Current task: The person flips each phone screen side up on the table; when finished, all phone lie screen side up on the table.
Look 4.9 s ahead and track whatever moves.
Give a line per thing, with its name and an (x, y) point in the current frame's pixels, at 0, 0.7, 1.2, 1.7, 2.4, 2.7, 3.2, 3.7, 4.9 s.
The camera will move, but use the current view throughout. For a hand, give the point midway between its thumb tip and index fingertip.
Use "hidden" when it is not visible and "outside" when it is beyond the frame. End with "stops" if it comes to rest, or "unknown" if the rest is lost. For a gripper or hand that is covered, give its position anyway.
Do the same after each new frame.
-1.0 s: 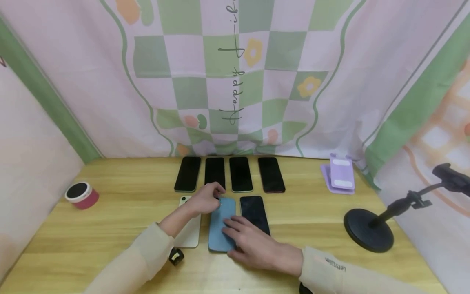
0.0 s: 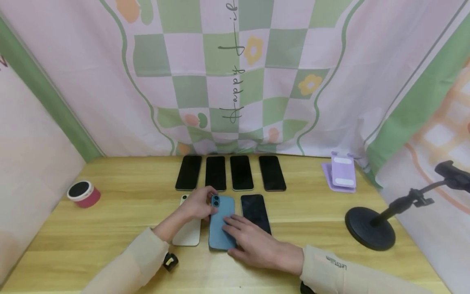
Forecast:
blue phone: (222, 223) (212, 221) (222, 220) (223, 221) (222, 222) (221, 222) (220, 223) (218, 224) (219, 220)
left hand: (228, 203) (222, 194) (242, 196) (245, 198) (230, 206) (228, 218) (227, 219) (226, 217) (194, 212)
right hand: (234, 239) (244, 215) (248, 216) (243, 223) (244, 224) (241, 224) (236, 232) (233, 233) (199, 241)

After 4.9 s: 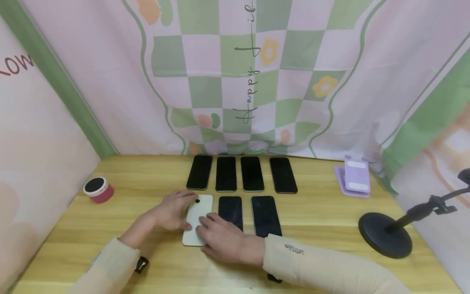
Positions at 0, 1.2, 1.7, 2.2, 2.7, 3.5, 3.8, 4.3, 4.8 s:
left hand: (205, 211) (202, 202) (202, 205) (198, 201) (209, 197) (224, 201) (224, 200) (210, 219) (206, 221)
right hand: (210, 240) (207, 240) (207, 241) (211, 218) (215, 222) (218, 225) (220, 227) (217, 221) (207, 233)

